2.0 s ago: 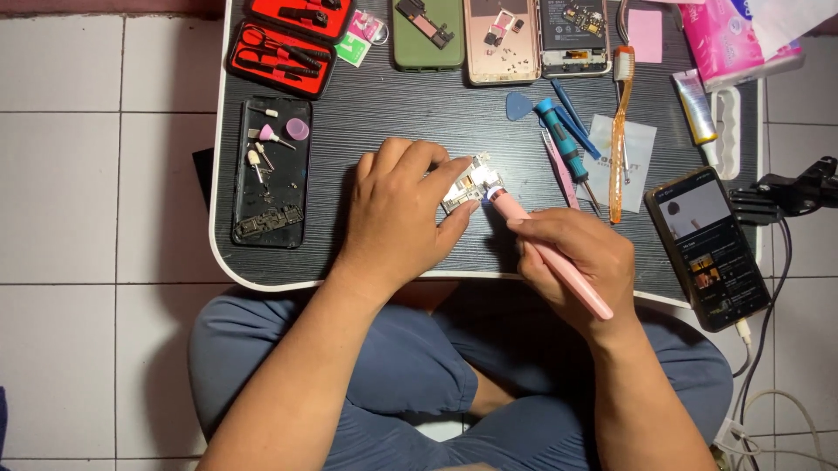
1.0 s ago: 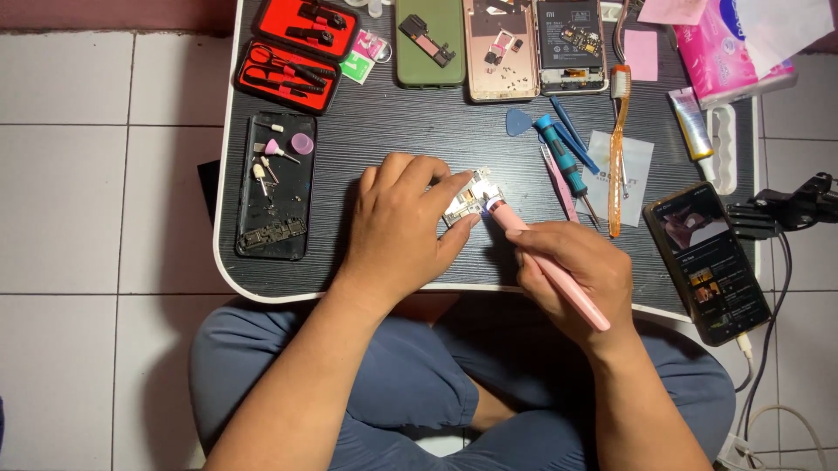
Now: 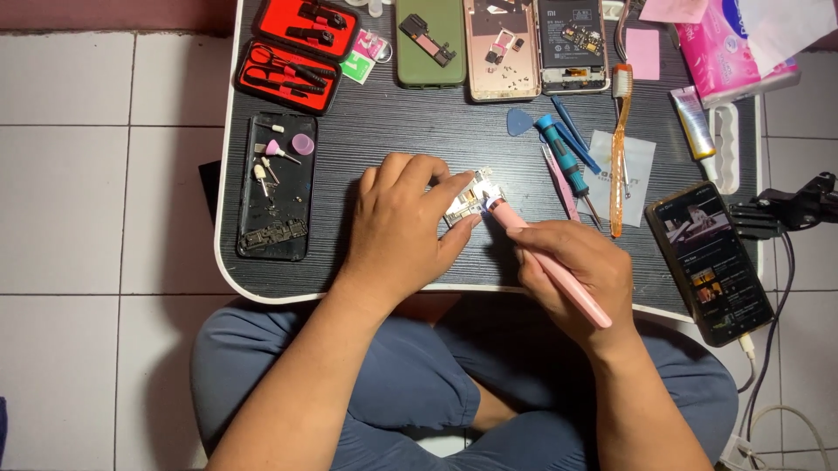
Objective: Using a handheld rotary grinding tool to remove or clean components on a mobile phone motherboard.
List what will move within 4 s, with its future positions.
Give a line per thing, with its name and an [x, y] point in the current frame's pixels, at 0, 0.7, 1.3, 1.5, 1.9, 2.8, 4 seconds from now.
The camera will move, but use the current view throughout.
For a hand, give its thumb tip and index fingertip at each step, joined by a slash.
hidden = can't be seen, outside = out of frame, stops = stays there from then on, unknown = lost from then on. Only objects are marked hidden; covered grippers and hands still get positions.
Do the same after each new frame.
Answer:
pink rotary grinding pen: [547, 260] [548, 263] [548, 263] [550, 264] [547, 265] [543, 264] [536, 281]
phone motherboard: [470, 196] [472, 199] [473, 201] [475, 201] [472, 202] [472, 202] [483, 213]
left hand: [472, 216]/[469, 178] [469, 221]/[469, 181] [470, 221]/[465, 182] [472, 221]/[466, 182] [469, 222]/[467, 184] [474, 225]/[464, 182] [470, 240]/[470, 180]
right hand: [519, 264]/[518, 237] [523, 255]/[513, 243] [524, 255]/[513, 243] [523, 253]/[511, 242] [523, 255]/[511, 243] [521, 254]/[509, 241] [512, 264]/[523, 254]

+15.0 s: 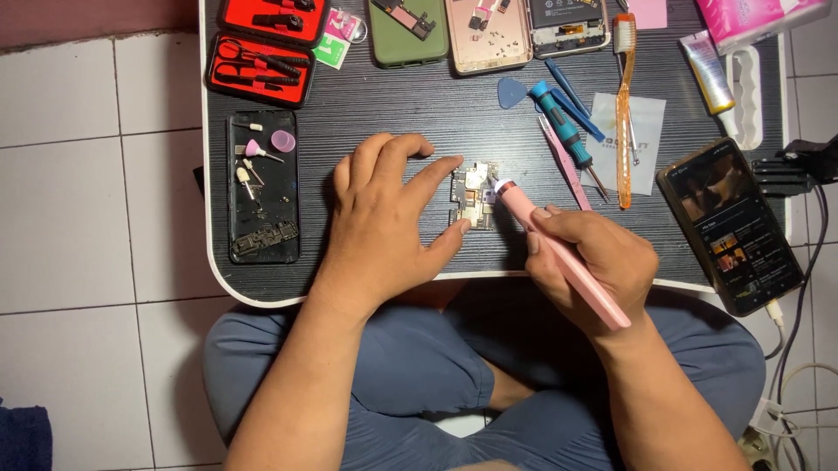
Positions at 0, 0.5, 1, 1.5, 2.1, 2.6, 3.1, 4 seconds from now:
pink rotary grinding pen: [560, 251] [644, 221] [656, 212] [672, 218] [666, 206] [638, 236] [574, 272] [575, 275]
left hand: [463, 224]/[458, 160] [478, 236]/[453, 155] [489, 245]/[461, 169] [480, 243]/[467, 168] [477, 226]/[447, 175] [479, 221]/[459, 154] [479, 216]/[473, 168] [480, 217]/[476, 173]
right hand: [530, 237]/[546, 222] [619, 208]/[617, 194] [637, 191]/[615, 180] [691, 213]/[631, 179] [657, 192]/[621, 170] [584, 225]/[583, 198] [537, 258]/[546, 236] [539, 260]/[547, 243]

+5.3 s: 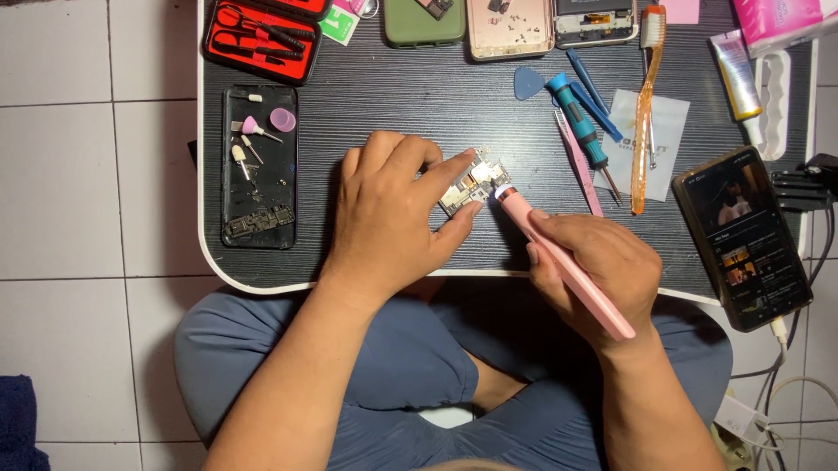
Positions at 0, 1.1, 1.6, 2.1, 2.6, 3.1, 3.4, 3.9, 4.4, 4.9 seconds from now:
pink rotary grinding pen: [563, 259] [563, 259] [566, 256] [566, 256] [564, 255] [662, 231] [665, 249] [700, 211] [688, 226] [534, 332]
phone motherboard: [473, 182] [474, 181] [474, 180] [474, 181] [474, 179] [474, 181] [469, 217] [454, 200] [462, 183] [462, 200]
left hand: [474, 203]/[473, 156] [475, 201]/[476, 155] [476, 200]/[474, 152] [474, 201]/[475, 154] [476, 200]/[474, 154] [472, 203]/[473, 145] [456, 217]/[463, 164] [461, 238]/[462, 194] [461, 203]/[461, 160] [492, 329]/[498, 280]
right hand: [527, 245]/[539, 223] [524, 245]/[536, 219] [527, 242]/[540, 214] [530, 242]/[540, 216] [527, 243]/[536, 214] [659, 241]/[637, 186] [663, 236]/[644, 199] [693, 188]/[686, 161] [685, 203]/[662, 180] [500, 339]/[514, 308]

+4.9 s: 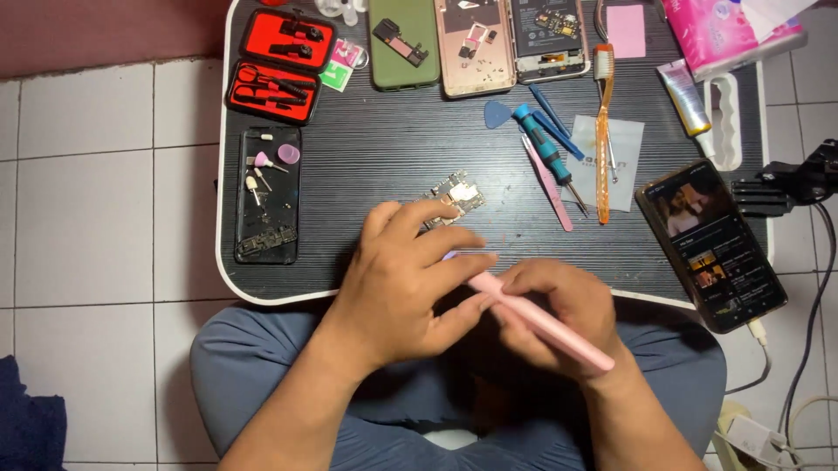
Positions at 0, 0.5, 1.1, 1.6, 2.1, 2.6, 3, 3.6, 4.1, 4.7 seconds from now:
pink rotary grinding pen: [529, 310] [520, 359] [601, 217] [581, 239] [573, 245] [574, 239] [577, 225] [561, 219] [568, 225] [570, 242]
phone motherboard: [450, 201] [450, 201] [459, 190] [462, 186] stops
left hand: [489, 301]/[491, 259] [480, 354]/[482, 332] [473, 210]/[458, 158] [467, 200]/[460, 160] [465, 200]/[461, 158] [463, 198]/[458, 159] [514, 234]/[517, 210] [527, 266]/[536, 210] [518, 273]/[541, 220] [465, 198]/[457, 155]
right hand: [501, 320]/[511, 290] [470, 374]/[494, 340] [556, 211]/[573, 188] [553, 231]/[543, 207] [538, 236]/[539, 210] [543, 236]/[541, 206] [549, 236]/[546, 191] [535, 221]/[551, 186] [537, 221]/[554, 189] [543, 239]/[530, 215]

